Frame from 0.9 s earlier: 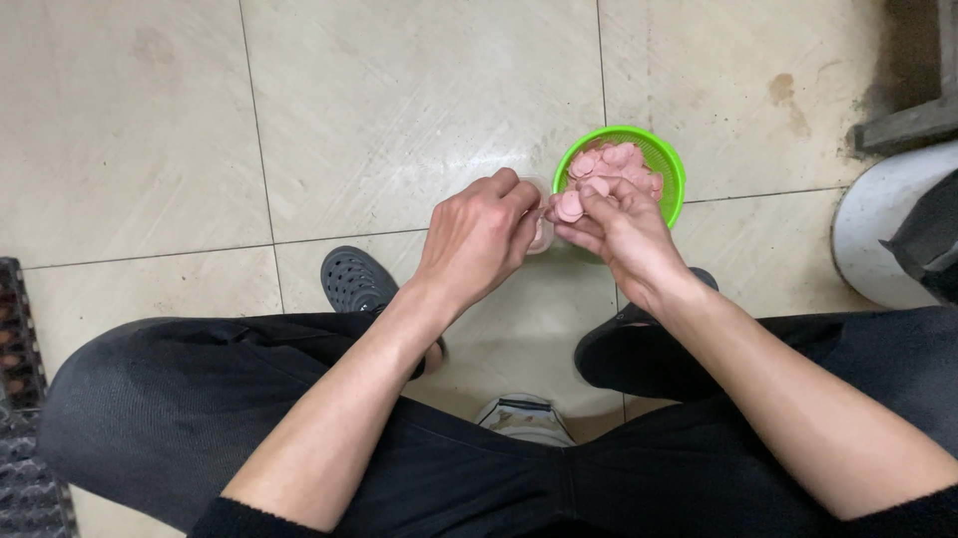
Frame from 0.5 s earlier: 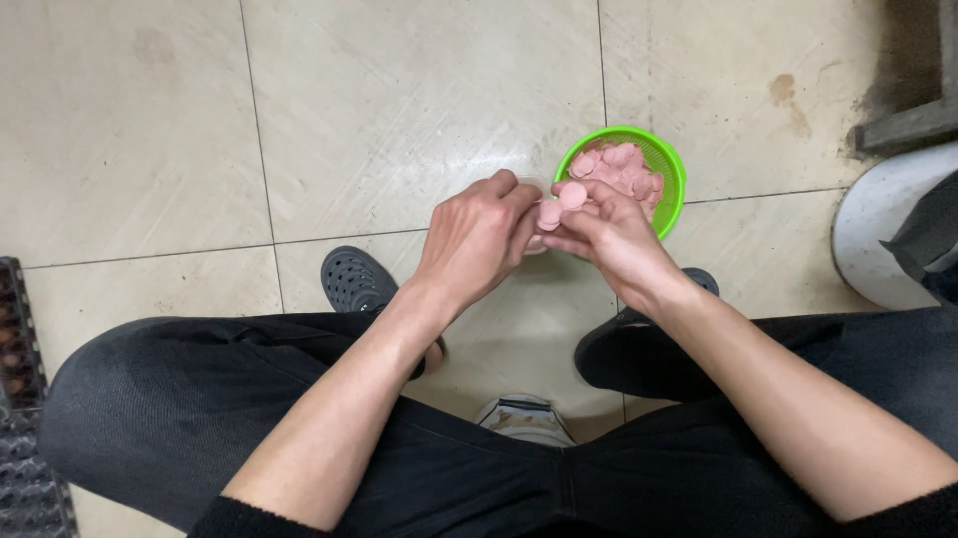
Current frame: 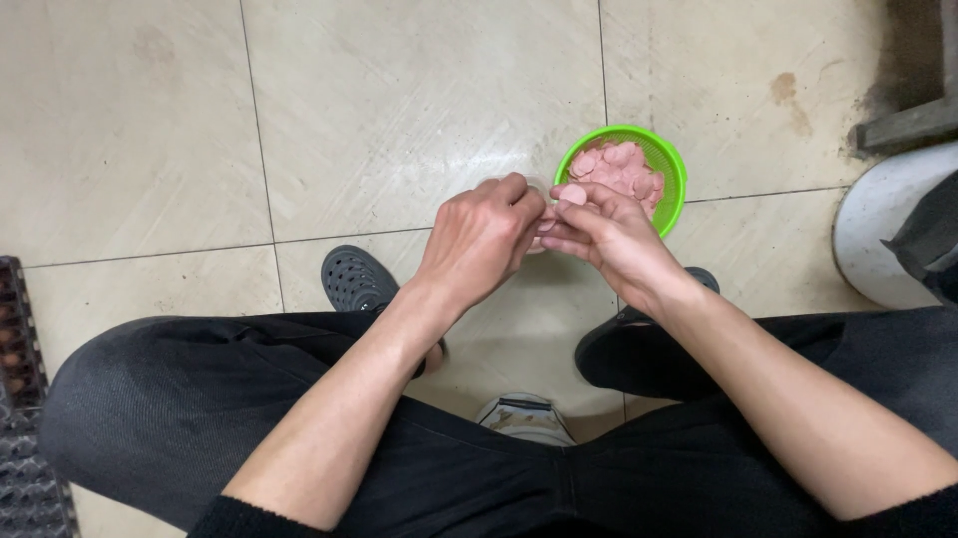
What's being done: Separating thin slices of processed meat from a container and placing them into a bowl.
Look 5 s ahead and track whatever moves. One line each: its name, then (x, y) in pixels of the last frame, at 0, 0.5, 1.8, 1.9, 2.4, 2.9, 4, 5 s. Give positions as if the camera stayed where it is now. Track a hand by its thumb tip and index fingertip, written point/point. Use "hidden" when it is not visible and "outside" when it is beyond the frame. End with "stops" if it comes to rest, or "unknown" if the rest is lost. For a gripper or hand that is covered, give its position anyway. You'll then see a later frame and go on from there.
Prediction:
handful of pink meat slices: (570, 199) (573, 200) (575, 196) (575, 194) (576, 194) (571, 193) (562, 202) (549, 212)
left hand: (536, 213)/(526, 220) (517, 205)/(506, 214) (528, 208)/(525, 219) (524, 208)/(522, 219) (516, 202)/(521, 211) (528, 220)/(528, 208) (518, 211)/(529, 198) (532, 216)/(538, 207)
right hand: (559, 204)/(550, 190) (579, 193)/(568, 189) (553, 205)/(552, 190) (557, 201)/(554, 190) (567, 195)/(558, 192) (566, 201)/(550, 192) (571, 210)/(558, 194) (555, 213)/(550, 208)

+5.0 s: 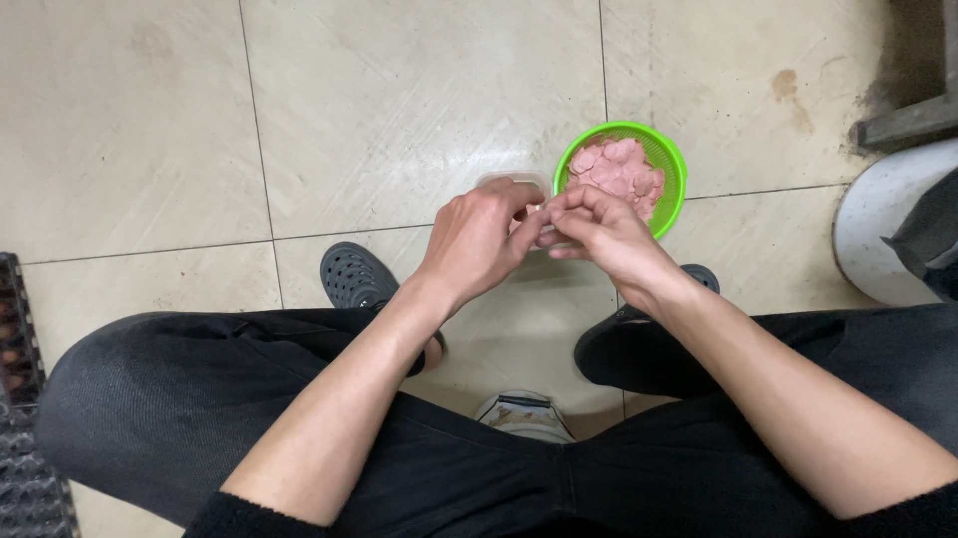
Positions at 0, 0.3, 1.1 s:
left hand: (534, 215)/(540, 206) (531, 214)/(532, 218) (505, 201)/(500, 204)
right hand: (557, 212)/(551, 207) (552, 211)/(544, 202) (670, 152)/(668, 151)

